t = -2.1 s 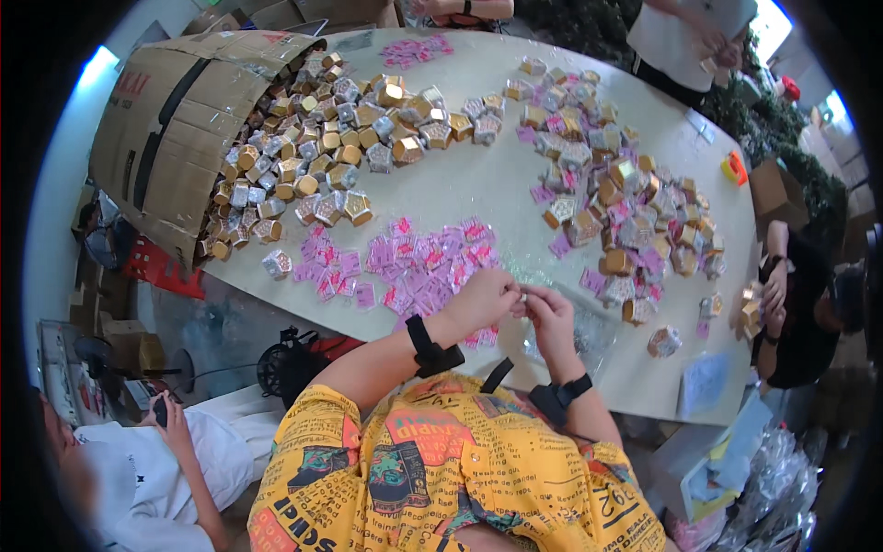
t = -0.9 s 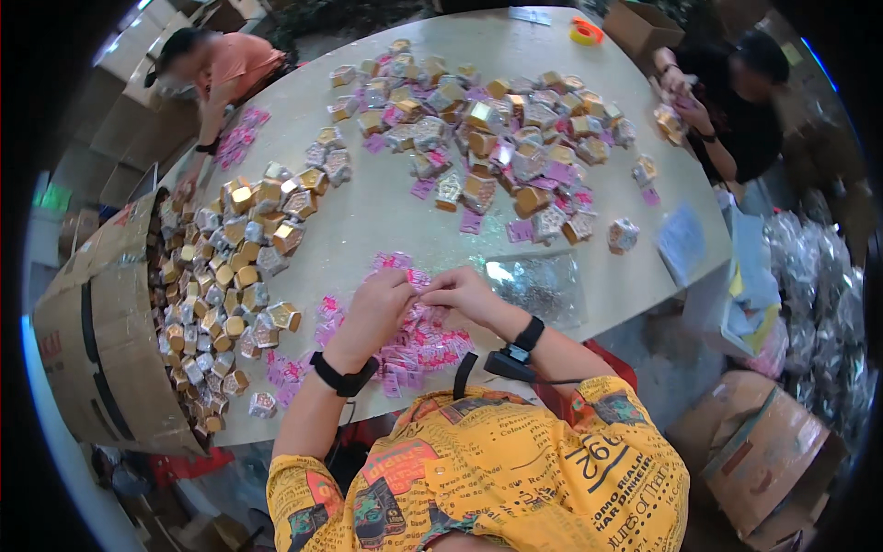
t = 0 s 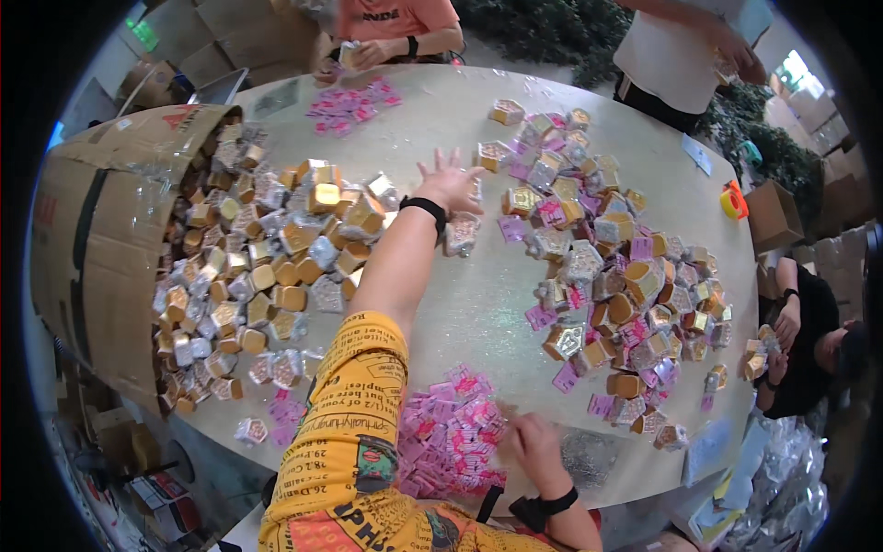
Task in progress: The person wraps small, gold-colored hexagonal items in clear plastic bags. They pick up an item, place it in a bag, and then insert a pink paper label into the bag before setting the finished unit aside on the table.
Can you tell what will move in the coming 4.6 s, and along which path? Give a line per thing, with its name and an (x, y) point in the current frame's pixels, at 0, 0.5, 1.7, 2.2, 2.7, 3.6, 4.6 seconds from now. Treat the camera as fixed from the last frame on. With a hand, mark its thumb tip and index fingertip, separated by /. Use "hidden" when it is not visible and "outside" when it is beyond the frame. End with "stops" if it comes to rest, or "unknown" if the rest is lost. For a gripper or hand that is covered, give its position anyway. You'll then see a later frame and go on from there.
gold and white house-shaped ornament: (470, 186) (433, 325) (488, 411) (479, 436) (479, 463) (505, 466) hidden
gold and white house-shaped ornament: (462, 233) (452, 285) stops
left hand: (474, 214)/(477, 169) (450, 333)/(455, 289) (462, 388)/(475, 372) (451, 414)/(462, 400) (448, 427)/(445, 412) (486, 439)/(487, 430) (549, 472)/(548, 457)
right hand: (511, 432)/(512, 423) (494, 440)/(497, 433) (523, 462)/(523, 457) (518, 472)/(519, 466) (515, 471)/(513, 462) (512, 469)/(512, 467) (590, 460)/(592, 458)

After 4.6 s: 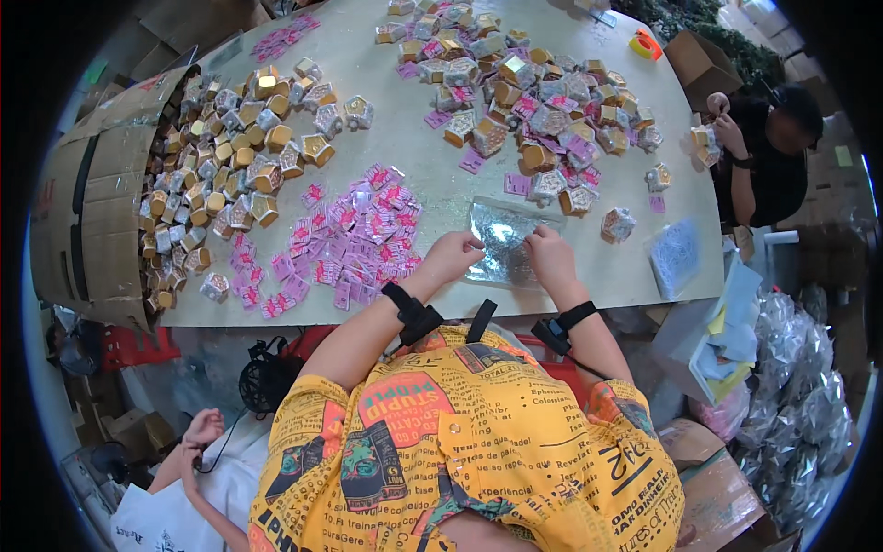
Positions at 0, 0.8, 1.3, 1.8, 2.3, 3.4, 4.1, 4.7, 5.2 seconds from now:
left hand: (481, 256)/(479, 247) (464, 256)/(463, 249) (506, 234)/(503, 230) (457, 210)/(459, 216) (425, 216)/(425, 221) (349, 215)/(348, 210) (366, 220)/(367, 204) (371, 223)/(368, 224) (393, 177)/(395, 187)
right hand: (527, 245)/(530, 245) (523, 248)/(525, 232) (510, 246)/(517, 233) (477, 230)/(468, 220) (441, 229)/(431, 222) (369, 203)/(365, 201) (382, 213)/(379, 215) (384, 216)/(383, 215) (406, 180)/(401, 178)

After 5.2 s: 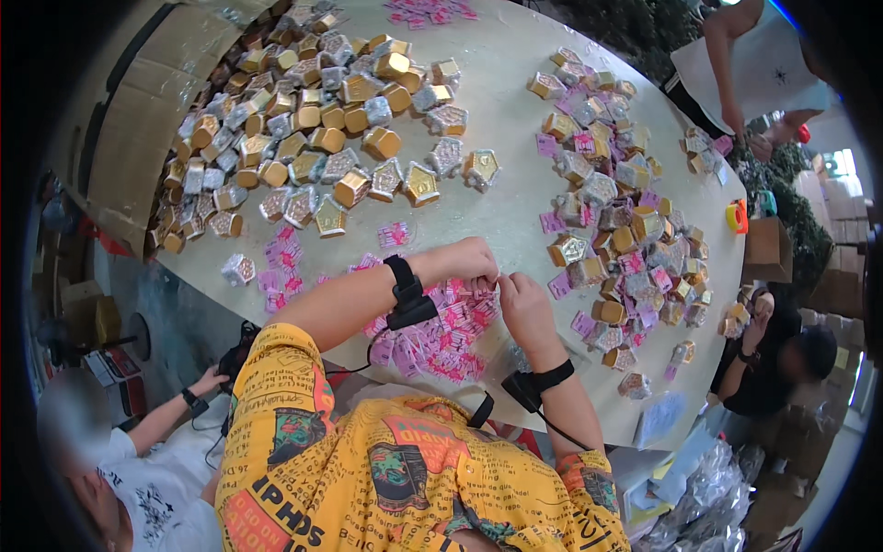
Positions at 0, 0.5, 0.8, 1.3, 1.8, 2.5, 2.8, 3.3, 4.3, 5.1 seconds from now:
gold and white house-shaped ornament: (480, 168) (482, 184) (482, 192) (476, 276) (484, 302) (470, 294) (471, 293) (462, 298) (475, 312) (479, 316)
pink paper label: hidden hidden hidden hidden (508, 328) (498, 321) (493, 318) (503, 326) (517, 329) (514, 344)
left hand: (493, 277)/(490, 285) (495, 190)/(497, 174) (480, 201)/(482, 183) (459, 264)/(461, 257) (470, 291)/(455, 263) (469, 296)/(443, 260) (471, 297)/(446, 263) (479, 303)/(444, 276) (492, 319)/(455, 287) (490, 320)/(456, 283)
right hand: (505, 289)/(503, 286) (527, 309)/(529, 305) (528, 289)/(528, 286) (510, 298)/(508, 291) (513, 319)/(511, 312) (505, 313)/(501, 309) (501, 310)/(505, 306) (505, 309)/(504, 307) (511, 312)/(508, 316) (519, 316)/(516, 317)

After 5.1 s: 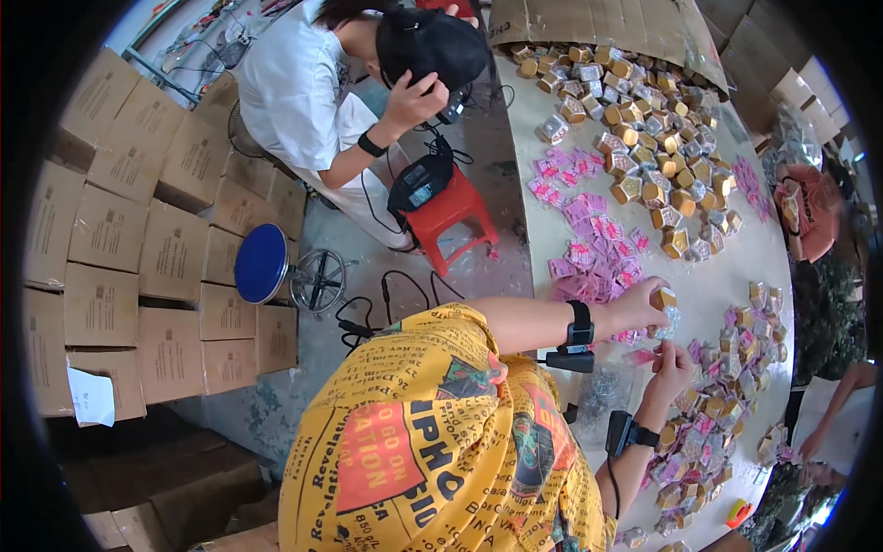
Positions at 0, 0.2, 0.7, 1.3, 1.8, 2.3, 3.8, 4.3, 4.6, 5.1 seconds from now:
gold and white house-shaped ornament: (664, 309) (654, 310) (664, 369) hidden hidden hidden hidden hidden hidden hidden
pink paper label: (640, 357) (629, 342) hidden hidden hidden hidden hidden hidden hidden hidden
pink paper label: hidden hidden hidden hidden hidden (637, 316) (644, 380) (639, 384) (650, 366) (664, 371)
left hand: (666, 318)/(666, 285) (655, 318)/(657, 304) (658, 344)/(655, 320) (602, 316)/(603, 309) (615, 336)/(620, 322) (641, 334)/(642, 321) (655, 359)/(649, 358) (650, 375)/(651, 370) (659, 356)/(666, 352) (684, 354)/(691, 355)
right hand: (667, 343)/(662, 343) (656, 341)/(649, 346) (680, 384)/(673, 386) (594, 405)/(600, 402) (617, 417)/(622, 415) (629, 420)/(627, 417) (659, 395)/(655, 389) (658, 378)/(654, 375) (665, 363)/(660, 361) (667, 367)/(665, 365)

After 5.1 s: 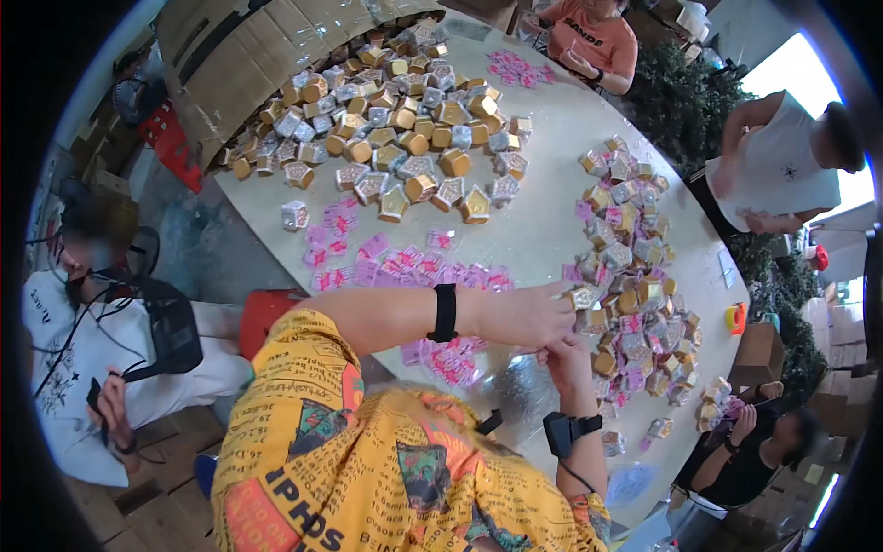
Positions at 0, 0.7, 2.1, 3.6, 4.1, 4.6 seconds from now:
gold and white house-shaped ornament: (475, 206) (475, 206) (515, 250) (505, 330) (490, 336) (482, 342)
pink paper label: (544, 355) (534, 335) hidden (530, 344) (530, 353) hidden
left hand: (547, 336)/(555, 332) (525, 314)/(520, 308) (508, 248)/(517, 231) (505, 343)/(515, 313) (493, 348)/(501, 321) (487, 355)/(496, 328)
right hand: (548, 336)/(544, 338) (537, 318)/(532, 318) (554, 293)/(553, 287) (542, 323)/(538, 322) (526, 332)/(522, 327) (518, 328)/(523, 331)

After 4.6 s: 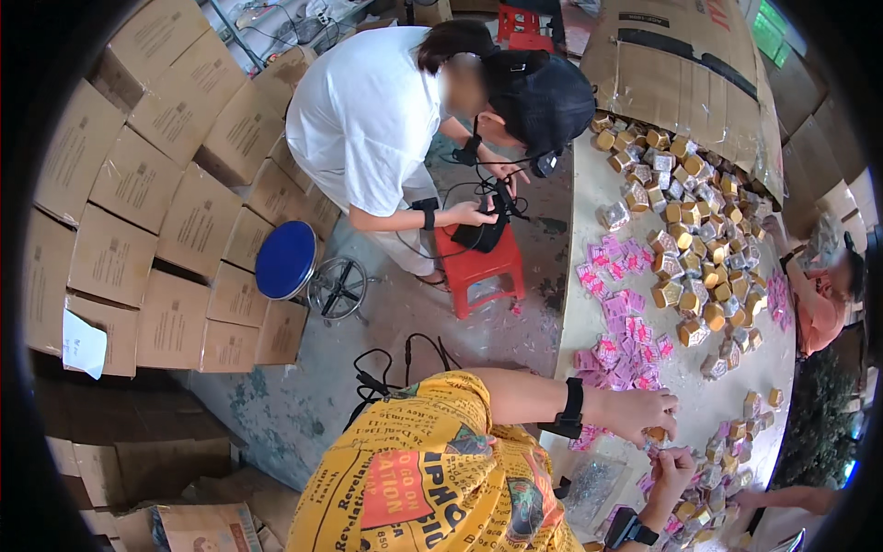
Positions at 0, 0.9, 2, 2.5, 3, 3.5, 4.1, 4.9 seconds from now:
pink paper label: hidden hidden hidden hidden hidden (591, 374) (607, 362) (651, 438)
left hand: (640, 446)/(668, 437) (610, 435)/(632, 411) (461, 234)/(462, 239) (467, 265)/(469, 265) (532, 362)/(550, 349) (576, 392)/(602, 361) (602, 379)/(614, 363) (650, 447)/(647, 446)
right hand: (664, 452)/(663, 457) (649, 500)/(653, 503) (551, 347)/(558, 344) (541, 367)/(547, 366) (603, 506)/(605, 503) (585, 485)/(586, 486) (597, 498)/(597, 500) (607, 517)/(606, 513)

